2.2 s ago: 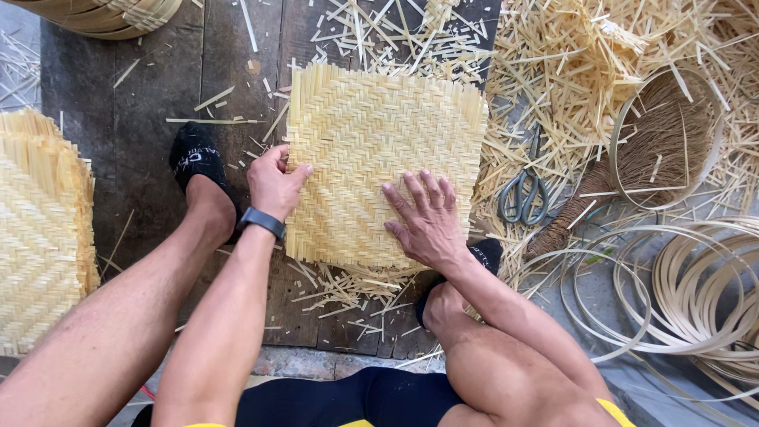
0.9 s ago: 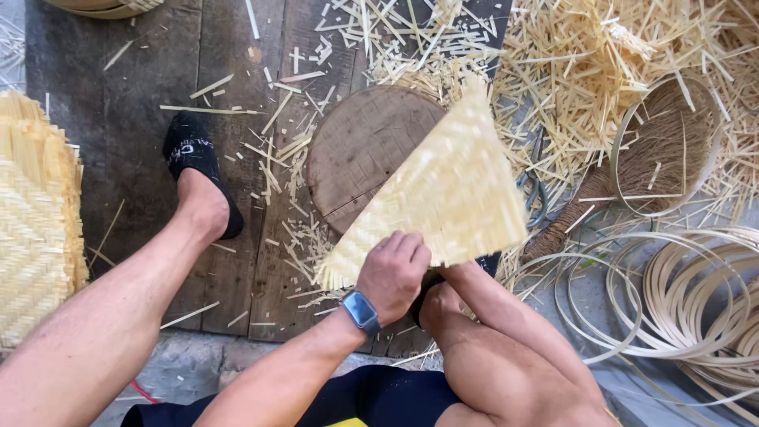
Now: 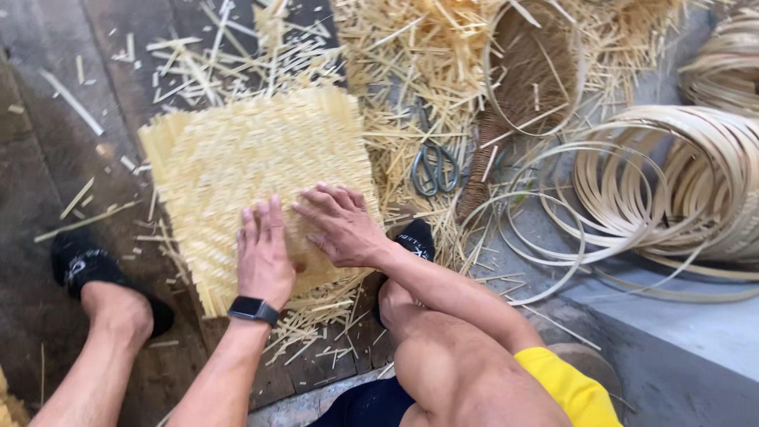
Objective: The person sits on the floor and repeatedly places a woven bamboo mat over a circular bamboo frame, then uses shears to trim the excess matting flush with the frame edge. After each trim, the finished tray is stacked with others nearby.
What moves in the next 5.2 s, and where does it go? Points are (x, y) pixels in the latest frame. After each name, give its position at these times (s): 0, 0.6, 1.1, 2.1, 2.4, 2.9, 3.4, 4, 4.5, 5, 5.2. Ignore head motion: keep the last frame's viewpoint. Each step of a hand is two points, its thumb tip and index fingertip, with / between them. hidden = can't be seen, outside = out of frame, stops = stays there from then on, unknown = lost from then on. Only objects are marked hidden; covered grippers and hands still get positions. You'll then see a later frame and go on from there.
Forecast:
woven bamboo mat: (261, 196) (260, 196) (285, 181) stops
thin bamboo hoop: (534, 65) (536, 65) (361, 169) (276, 110) (314, 196) (317, 223) (275, 178) (286, 178) stops
left hand: (297, 263)/(264, 198) (301, 262)/(268, 195) (215, 134)/(249, 131) (62, 209)/(138, 200) (121, 186)/(159, 208) (152, 194)/(178, 224) (138, 188)/(144, 192) (207, 205)/(191, 198) (203, 201)/(193, 202) stops
right hand: (314, 239)/(298, 206) (517, 114)/(511, 119) (444, 298)/(430, 238) (459, 99)/(415, 111) (450, 130)/(422, 159) (425, 144)/(405, 176) (369, 166)/(371, 148) (362, 171)/(364, 159) (362, 173)/(366, 165) stops

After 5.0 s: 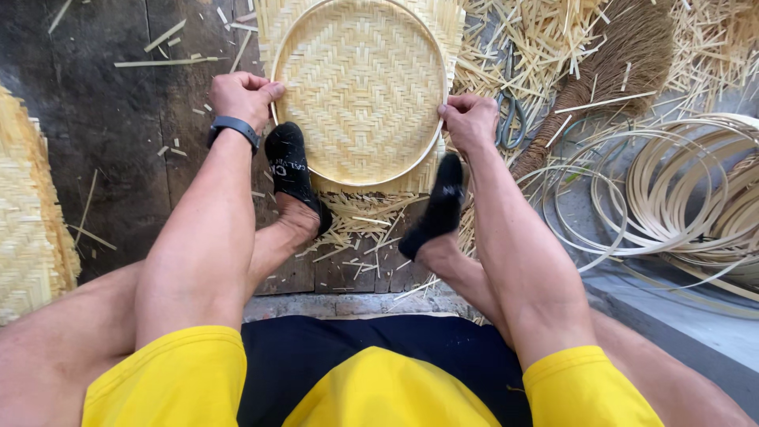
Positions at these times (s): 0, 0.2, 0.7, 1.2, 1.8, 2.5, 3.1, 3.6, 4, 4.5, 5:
woven bamboo mat: (359, 90) (359, 90) (358, 97) (377, 90) (367, 113) (364, 112) (363, 116) (363, 116) (354, 118) (391, 97) (381, 116)
thin bamboo hoop: (359, 90) (359, 91) (358, 98) (374, 94) (367, 115) (363, 114) (362, 119) (362, 119) (354, 121) (390, 101) (381, 119)
round wooden mold: hidden hidden hidden hidden hidden hidden hidden hidden hidden (391, 101) (381, 120)
left hand: (281, 86)/(270, 87) (279, 87)/(270, 87) (350, 14)/(337, 9) (361, 4)/outside (360, 11)/(347, 39) (346, 1)/(331, 17) (283, 49)/(274, 51) (255, 79)/(264, 107) (254, 94)/(279, 124) (255, 35)/(309, 55) (356, 143)/(313, 95)
right hand: (441, 108)/(444, 102) (442, 113)/(447, 106) (324, 190)/(334, 120) (332, 181)/(331, 138) (386, 23)/(385, 32) (428, 37)/(419, 78) (469, 48)/(468, 67) (499, 135)/(502, 131) (421, 131)/(431, 133) (494, 93)/(469, 100) (397, 116)/(408, 58)

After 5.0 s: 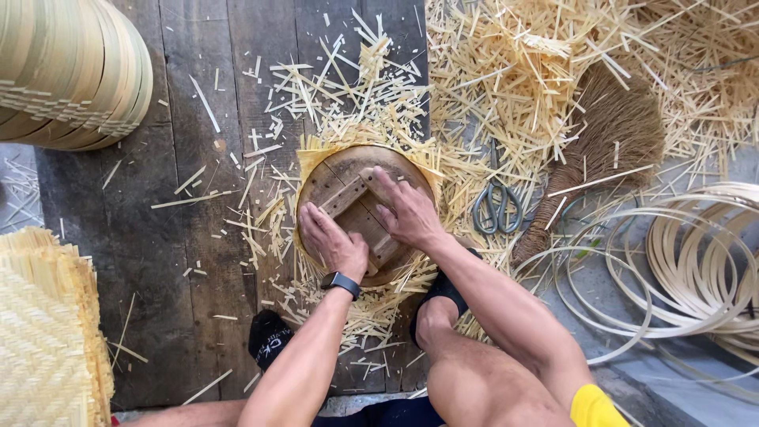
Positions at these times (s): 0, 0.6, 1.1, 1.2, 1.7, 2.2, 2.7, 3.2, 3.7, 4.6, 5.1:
metal shears: (496, 197) (493, 184) (486, 229) (470, 220) (454, 194) (447, 188) (449, 191) (449, 187) (453, 188) (446, 191) (444, 188)
left hand: (349, 233)/(305, 202) (397, 218)/(344, 187) (409, 231)/(401, 181) (410, 231)/(401, 180) (410, 233)/(401, 181) (395, 248)/(409, 199) (379, 261)/(409, 222) (404, 241)/(379, 197) (393, 258)/(389, 204) (379, 258)/(379, 209) (395, 253)/(382, 192)
right hand: (381, 210)/(381, 164) (488, 201)/(504, 189) (478, 241)/(497, 236) (465, 236)/(491, 222) (460, 208)/(481, 196) (462, 193)/(476, 186) (468, 194)/(477, 186) (467, 191)/(477, 186) (468, 191)/(480, 185) (464, 199)/(465, 186) (457, 199)/(467, 181)

